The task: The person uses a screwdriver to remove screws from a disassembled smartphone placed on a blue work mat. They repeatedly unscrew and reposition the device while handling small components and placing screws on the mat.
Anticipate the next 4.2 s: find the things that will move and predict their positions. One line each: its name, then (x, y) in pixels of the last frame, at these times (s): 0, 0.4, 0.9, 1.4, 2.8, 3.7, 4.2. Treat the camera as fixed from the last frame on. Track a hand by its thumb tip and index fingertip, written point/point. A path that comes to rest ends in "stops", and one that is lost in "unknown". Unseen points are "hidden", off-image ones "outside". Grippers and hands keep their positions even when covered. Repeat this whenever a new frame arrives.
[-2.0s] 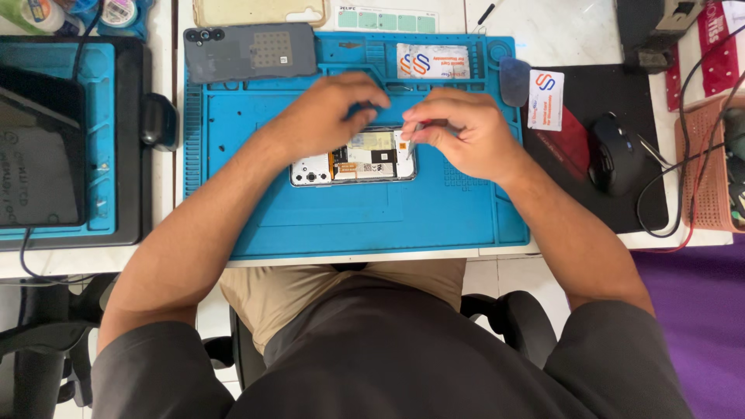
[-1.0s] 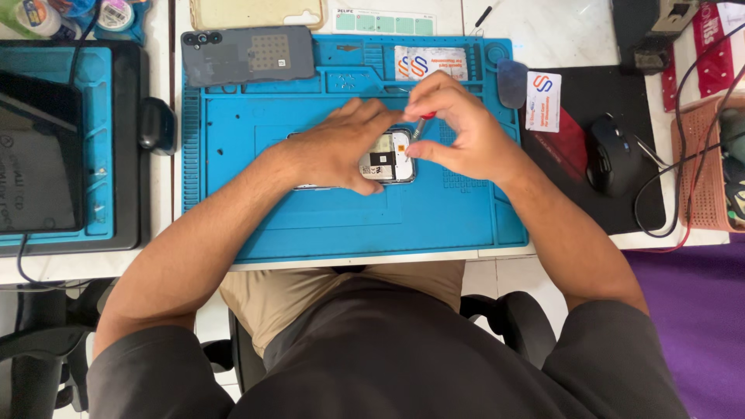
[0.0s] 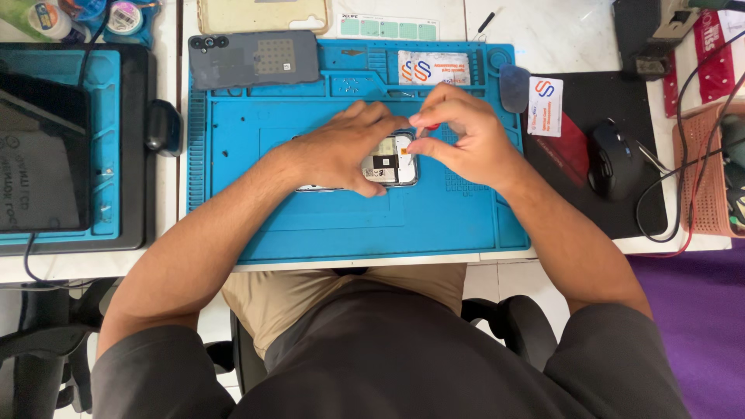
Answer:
red-capped precision screwdriver: (421, 135) (419, 134) (420, 138) (418, 136) (420, 137) (425, 114) (448, 92)
left hand: (375, 198)/(407, 124) (375, 198)/(405, 124) (376, 197)/(404, 126) (374, 199)/(405, 126) (375, 197)/(405, 127) (375, 186)/(403, 118) (400, 161)/(406, 152)
right hand: (411, 147)/(409, 121) (417, 138)/(411, 113) (420, 142)/(411, 122) (424, 144)/(414, 118) (422, 147)/(411, 118) (414, 130)/(421, 78) (436, 102)/(464, 47)

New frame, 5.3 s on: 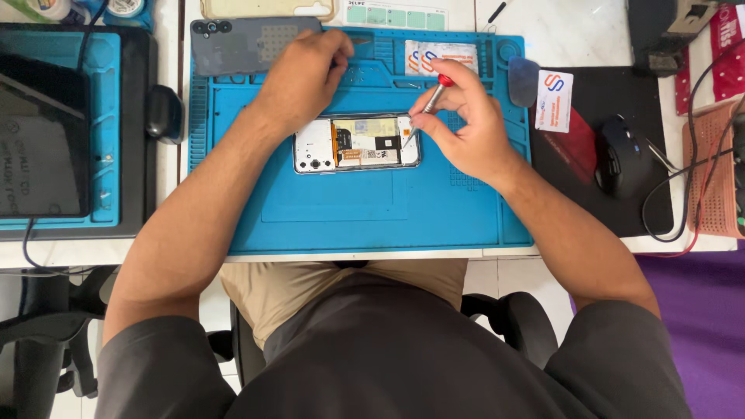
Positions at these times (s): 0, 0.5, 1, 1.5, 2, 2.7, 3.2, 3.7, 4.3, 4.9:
red-capped precision screwdriver: (427, 107) (415, 120) (413, 121) (412, 127) stops
left hand: (338, 65)/(348, 54) (334, 76)/(363, 61) (356, 110)/(389, 97) (357, 112)/(388, 101) stops
right hand: (417, 119)/(433, 65) (399, 137)/(414, 94) (412, 130)/(408, 97) (408, 140)/(409, 107) (410, 140)/(414, 100) (421, 130)/(419, 97) (417, 136)/(416, 101) (411, 134)/(420, 103) (415, 126)/(415, 100) (416, 143)/(416, 101)

